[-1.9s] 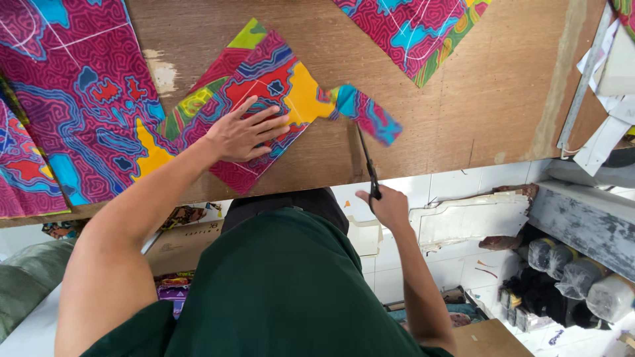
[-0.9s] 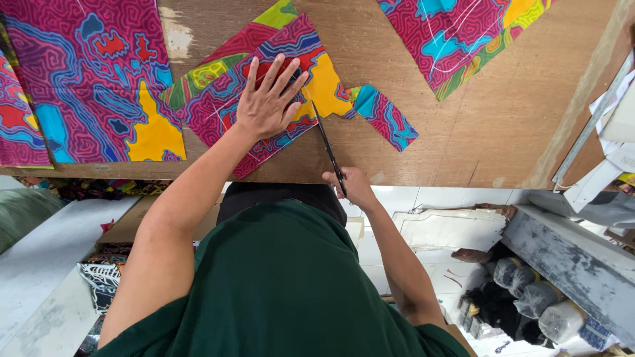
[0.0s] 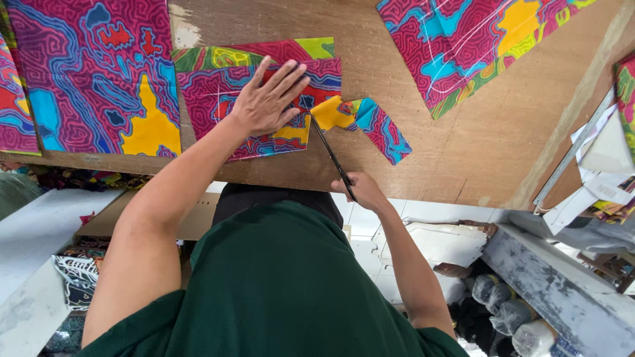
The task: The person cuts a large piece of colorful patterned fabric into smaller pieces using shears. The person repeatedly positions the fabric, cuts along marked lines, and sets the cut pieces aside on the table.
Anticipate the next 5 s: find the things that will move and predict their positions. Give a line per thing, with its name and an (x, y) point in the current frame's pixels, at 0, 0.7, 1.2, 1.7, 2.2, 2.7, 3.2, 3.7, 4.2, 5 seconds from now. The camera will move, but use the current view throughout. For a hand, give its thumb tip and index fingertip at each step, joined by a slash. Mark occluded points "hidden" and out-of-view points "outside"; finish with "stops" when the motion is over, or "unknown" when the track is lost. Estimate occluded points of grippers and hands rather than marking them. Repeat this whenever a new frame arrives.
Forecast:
black tailor's shears: (335, 162) (330, 151) (321, 133) (345, 140) (323, 189) (318, 171) (312, 163) (306, 152) (300, 135) (313, 78)
small pocket-shaped patterned fabric piece: (258, 103) (261, 104) (261, 104) (252, 99) (255, 97) (254, 100) (254, 100) (254, 100) (254, 100) (242, 102)
bent blue and yellow fabric scrap: (377, 126) (377, 126) (377, 126) (365, 106) (375, 112) stops
left hand: (300, 111)/(308, 76) (291, 114)/(289, 79) (291, 115)/(285, 77) (289, 128)/(298, 91) (282, 127)/(289, 97) (284, 128)/(289, 100) (280, 126)/(274, 87) (271, 115)/(259, 77) (270, 113)/(256, 74) (268, 111)/(251, 70)
right hand: (332, 182)/(344, 191) (322, 165)/(335, 178) (310, 143)/(324, 157) (336, 169)/(361, 173) (323, 211)/(331, 217) (313, 192)/(324, 199) (306, 180)/(319, 190) (297, 168)/(311, 179) (289, 148)/(303, 161) (299, 116)/(323, 123)

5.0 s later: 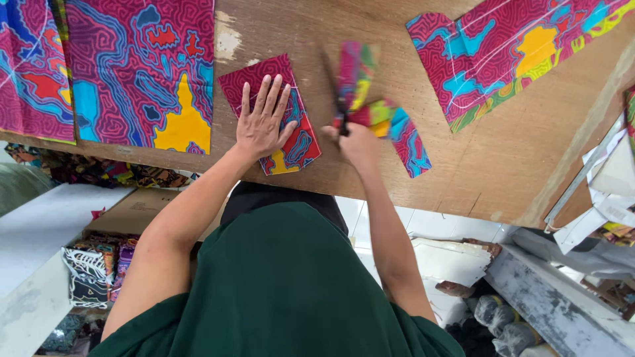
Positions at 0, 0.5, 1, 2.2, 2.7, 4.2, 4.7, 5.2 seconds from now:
black tailor's shears: (338, 97) (359, 194) (343, 189) (342, 178) (350, 162) (338, 187) (330, 187) (340, 197)
small pocket-shaped patterned fabric piece: (271, 114) (291, 139) (306, 123) (302, 125) (302, 125) (297, 107) (298, 107) (298, 115)
magenta and green fabric scrap: (355, 75) (401, 101) stops
left hand: (295, 124)/(285, 85) (303, 156)/(315, 128) (313, 150)/(328, 121) (314, 147)/(323, 115) (310, 140)/(312, 107) (315, 137)/(327, 113) (317, 137)/(328, 113) (320, 101)/(333, 83)
right hand: (323, 130)/(343, 139) (345, 215)/(357, 228) (334, 200)/(339, 212) (335, 196)/(343, 210) (344, 175)/(357, 185) (334, 206)/(337, 214) (323, 207)/(332, 216) (333, 217)/(337, 226)

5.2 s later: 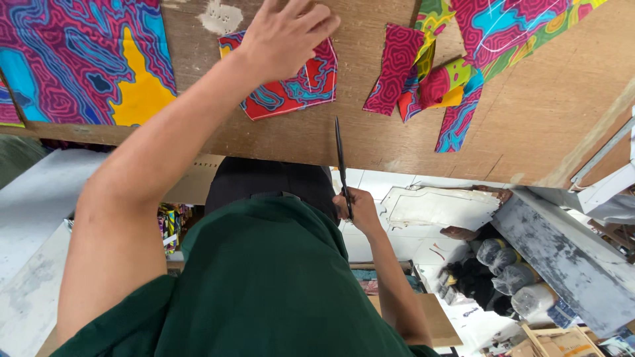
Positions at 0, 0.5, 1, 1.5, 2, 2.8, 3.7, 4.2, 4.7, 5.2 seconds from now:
black tailor's shears: (342, 173) (337, 174) (305, 160) (305, 158) (362, 173) (401, 153) (391, 157) (483, 171) (497, 171) (458, 156)
small pocket-shaped patterned fabric piece: (282, 75) (281, 62) (279, 48) (272, 51) (274, 52) (274, 52) (295, 30) (557, 124) outside outside
long chalk-marked patterned fabric piece: (516, 24) (516, 24) (516, 24) (516, 24) (516, 24) (516, 24) (516, 24) (516, 24) outside (586, 17)
bent blue and yellow fabric scrap: (453, 93) (453, 93) (453, 93) (453, 93) (453, 93) (289, 156) hidden hidden hidden hidden
magenta and green fabric scrap: (425, 52) (425, 52) (425, 52) (425, 52) (425, 52) (296, 143) hidden hidden hidden hidden
right hand: (334, 197)/(339, 205) (328, 197)/(334, 204) (303, 184)/(308, 190) (301, 181)/(311, 189) (349, 192)/(343, 199) (375, 177)/(366, 180) (370, 178)/(362, 183) (458, 185)/(445, 189) (476, 185)/(465, 190) (441, 177)/(436, 186)

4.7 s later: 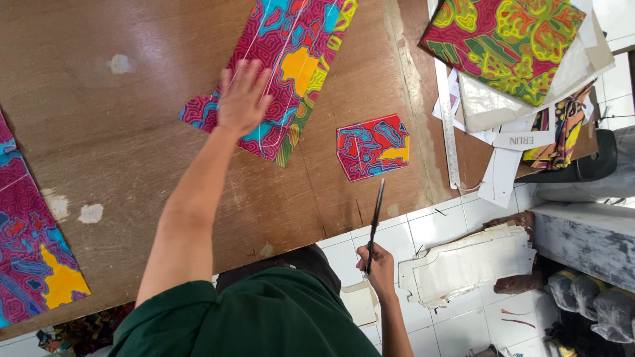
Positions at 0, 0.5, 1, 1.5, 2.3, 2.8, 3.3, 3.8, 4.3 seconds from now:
black tailor's shears: (374, 226) (324, 232) (313, 246) (304, 266) (286, 282) (259, 263) (258, 253) (258, 244) (258, 226)
long chalk-marked patterned fabric piece: (282, 67) (241, 138) (252, 156) (261, 147) (300, 130) (297, 118) stops
left hand: (276, 102)/(273, 75) (243, 207)/(236, 186) (229, 238)/(229, 223) (230, 241)/(229, 228) (231, 233)/(235, 228) (238, 241)/(247, 241) (249, 218)/(247, 229) stops
right hand: (359, 247)/(359, 255) (316, 256)/(324, 265) (298, 265)/(306, 273) (291, 285)/(295, 295) (280, 302)/(283, 311) (253, 278)/(253, 289) (250, 273)/(253, 287) (250, 255)/(254, 270) (251, 237)/(254, 252)

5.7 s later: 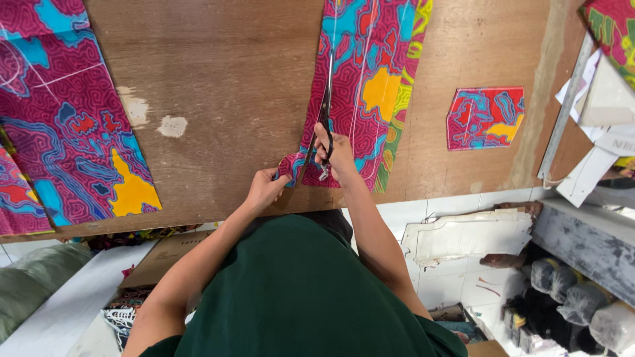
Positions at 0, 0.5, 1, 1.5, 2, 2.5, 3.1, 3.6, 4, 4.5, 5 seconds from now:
black tailor's shears: (325, 113) (326, 87) (328, 47) (332, 26) (333, 0) outside (353, 127) (398, 209) (358, 205) (358, 196) (358, 178)
long thin fabric strip: (304, 139) (303, 124) (307, 110) (309, 99) (309, 89) (308, 83) (209, 172) hidden hidden hidden hidden
left hand: (289, 175)/(288, 184) (283, 173)/(283, 181) (281, 173)/(282, 181) (282, 174)/(281, 182) (280, 176)/(282, 181) (279, 176)/(280, 183) (131, 249)/(134, 245) (239, 185)/(241, 174) (344, 159)/(357, 132) (344, 158)/(355, 127) (344, 157)/(355, 124)
right hand: (320, 125)/(318, 146) (323, 96)/(320, 120) (325, 61)/(322, 89) (325, 35)/(325, 65) (329, 6)/(328, 40) outside/(330, 9) (344, 143)/(352, 157) (383, 225)/(375, 234) (354, 223)/(350, 233) (350, 213)/(351, 225) (351, 192)/(351, 205)

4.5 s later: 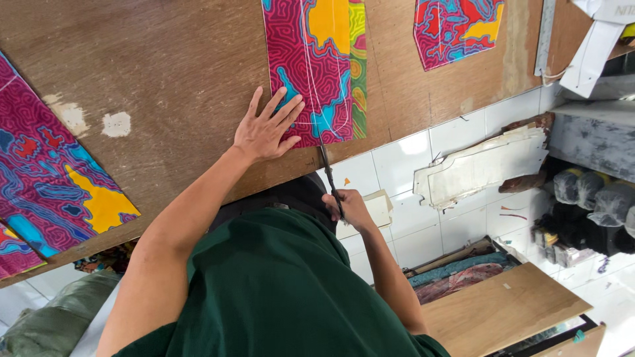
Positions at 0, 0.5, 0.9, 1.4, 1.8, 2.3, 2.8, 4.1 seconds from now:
black tailor's shears: (329, 177) (324, 158) (320, 142) (314, 106) (308, 74) (301, 33) (297, 0) outside
right hand: (325, 197)/(330, 208) (319, 175)/(324, 189) (314, 156)/(318, 172) (310, 120)/(312, 141) (306, 88)/(308, 113) (297, 46)/(301, 77) (291, 7)/(297, 42) outside

